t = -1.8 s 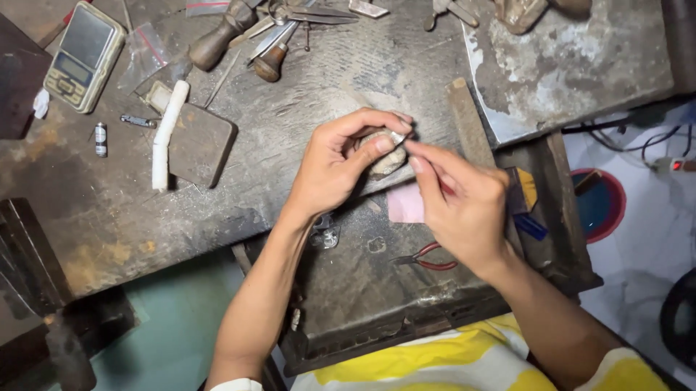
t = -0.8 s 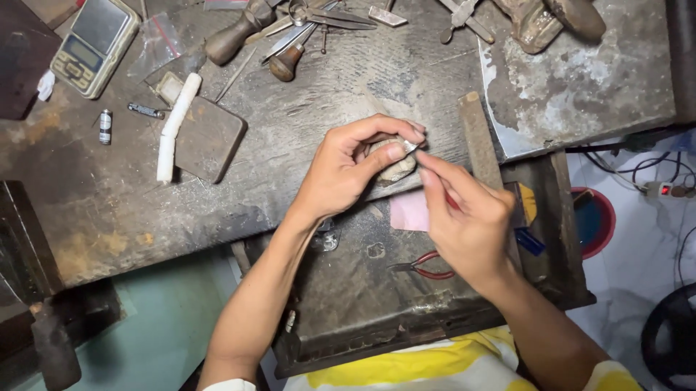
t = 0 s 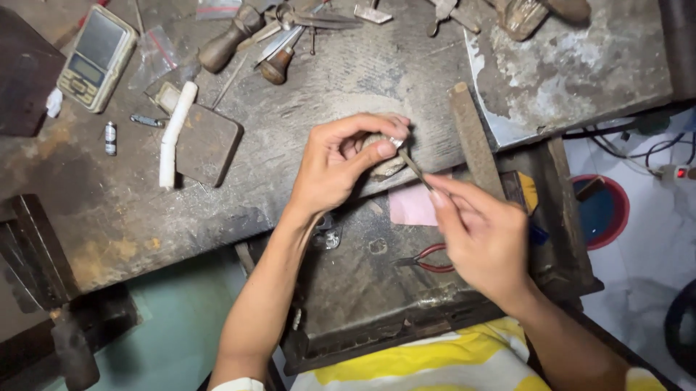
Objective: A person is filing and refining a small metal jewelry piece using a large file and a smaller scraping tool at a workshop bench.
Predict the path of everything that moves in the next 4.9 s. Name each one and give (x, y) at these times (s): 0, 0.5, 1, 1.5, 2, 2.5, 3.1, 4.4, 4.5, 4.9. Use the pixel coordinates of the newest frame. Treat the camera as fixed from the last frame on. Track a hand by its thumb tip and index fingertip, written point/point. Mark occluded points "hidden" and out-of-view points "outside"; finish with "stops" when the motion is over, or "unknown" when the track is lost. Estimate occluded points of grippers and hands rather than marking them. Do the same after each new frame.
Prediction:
slim metal file with red handle: (422, 177) (420, 176) (422, 181) (435, 197) (437, 201) (440, 202) (427, 178) (434, 196) (441, 207) (438, 209)
left hand: (398, 147)/(402, 130) (394, 146)/(380, 93) (394, 150)/(380, 106) (391, 145)/(375, 107) (390, 145)/(370, 111) (393, 144)/(374, 116) (396, 146)/(375, 120) (393, 146)/(374, 108) stops
right hand: (436, 192)/(419, 180) (435, 195)/(420, 180) (436, 206)/(431, 182) (448, 219)/(440, 198) (449, 220)/(441, 200) (451, 223)/(447, 204) (442, 194)/(435, 182) (450, 215)/(442, 201) (453, 226)/(448, 211) (446, 227)/(442, 207)

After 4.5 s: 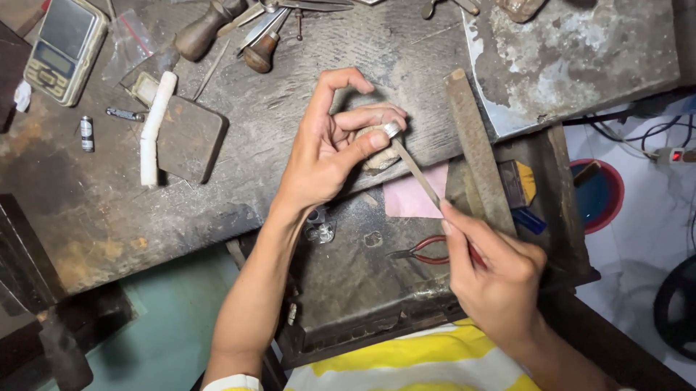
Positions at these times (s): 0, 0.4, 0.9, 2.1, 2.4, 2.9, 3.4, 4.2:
slim metal file with red handle: (437, 201) (435, 203) (432, 203) (397, 139) (417, 172) (434, 171) (416, 151) (449, 192)
left hand: (386, 139)/(367, 94) (386, 137)/(364, 94) (385, 139)/(364, 97) (385, 138)/(360, 103) (385, 138)/(362, 102) (392, 141)/(403, 130) (391, 138)/(361, 89) (390, 133)/(349, 102)
right hand: (451, 221)/(445, 206) (442, 222)/(438, 201) (441, 227)/(435, 201) (412, 160)/(401, 142) (436, 193)/(427, 179) (456, 183)/(447, 166) (437, 167)/(427, 154) (465, 208)/(460, 189)

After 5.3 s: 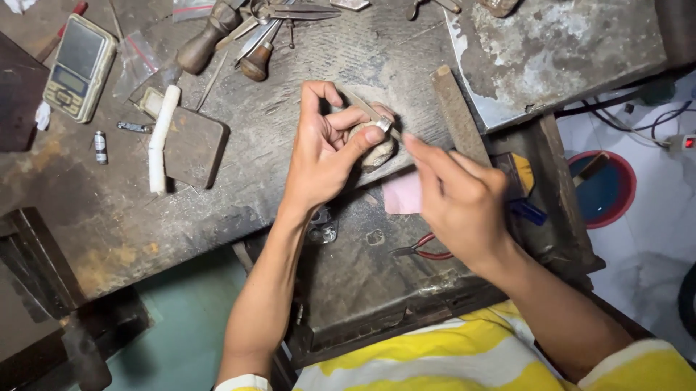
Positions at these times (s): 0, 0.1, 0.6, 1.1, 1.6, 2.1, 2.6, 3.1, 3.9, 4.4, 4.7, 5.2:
slim metal file with red handle: (397, 135) (394, 131) (396, 135) (404, 149) (416, 161) (428, 174) (436, 181) (435, 185) (402, 142) (410, 154) (402, 140) (416, 160)
right hand: (424, 150)/(410, 139) (417, 146)/(404, 130) (421, 153)/(407, 135) (427, 171)/(415, 151) (441, 181)/(426, 164) (449, 193)/(437, 172) (453, 199)/(444, 178) (455, 205)/(444, 187) (423, 163)/(411, 144) (437, 176)/(420, 153) (424, 162)/(414, 141) (439, 186)/(423, 164)

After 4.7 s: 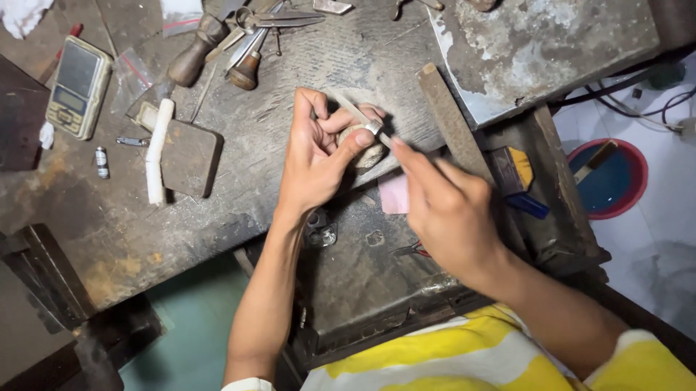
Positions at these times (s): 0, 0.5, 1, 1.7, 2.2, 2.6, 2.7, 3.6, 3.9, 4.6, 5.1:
slim metal file with red handle: (387, 141) (401, 160) (414, 177) (383, 142) (384, 139) (388, 146) (383, 138) (390, 144) (425, 189) (384, 135) (384, 136)
right hand: (410, 162)/(398, 141) (426, 185)/(409, 163) (441, 204)/(422, 185) (406, 170)/(390, 141) (403, 159)/(392, 137) (415, 167)/(401, 151) (405, 153)/(390, 137) (411, 160)/(400, 145) (441, 209)/(425, 195) (402, 153)/(392, 135) (402, 156)/(391, 136)

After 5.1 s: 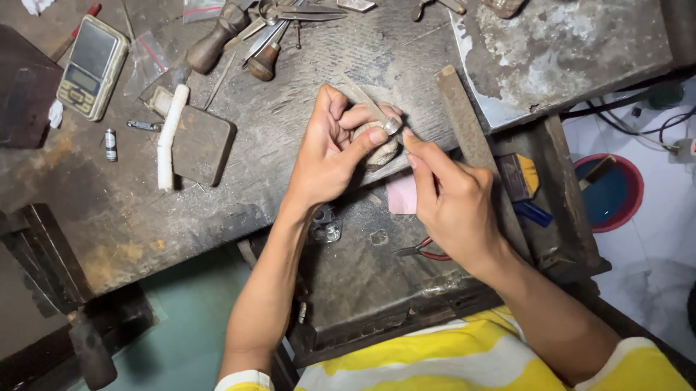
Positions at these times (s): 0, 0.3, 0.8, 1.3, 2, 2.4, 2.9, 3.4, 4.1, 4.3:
slim metal file with red handle: (400, 136) (435, 181) (435, 186) (407, 146) (419, 172) (426, 185) (425, 182) (424, 180) (396, 145) (427, 185)
right hand: (417, 156)/(408, 137) (452, 202)/(440, 192) (451, 207)/(439, 196) (437, 163)/(417, 150) (439, 193)/(430, 176) (449, 209)/(436, 189) (448, 206)/(433, 188) (449, 201)/(431, 186) (414, 174)/(402, 147) (450, 214)/(436, 189)

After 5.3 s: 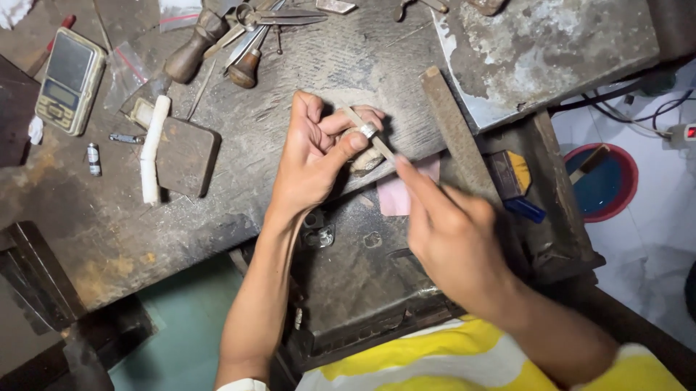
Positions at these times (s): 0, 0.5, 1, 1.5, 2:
slim metal file with red handle: (393, 160) (384, 146) (384, 144) (382, 137) (388, 143)
right hand: (418, 186)/(402, 161) (403, 167)/(391, 146) (405, 164)/(394, 146) (407, 155)/(393, 137) (420, 155)/(402, 149)

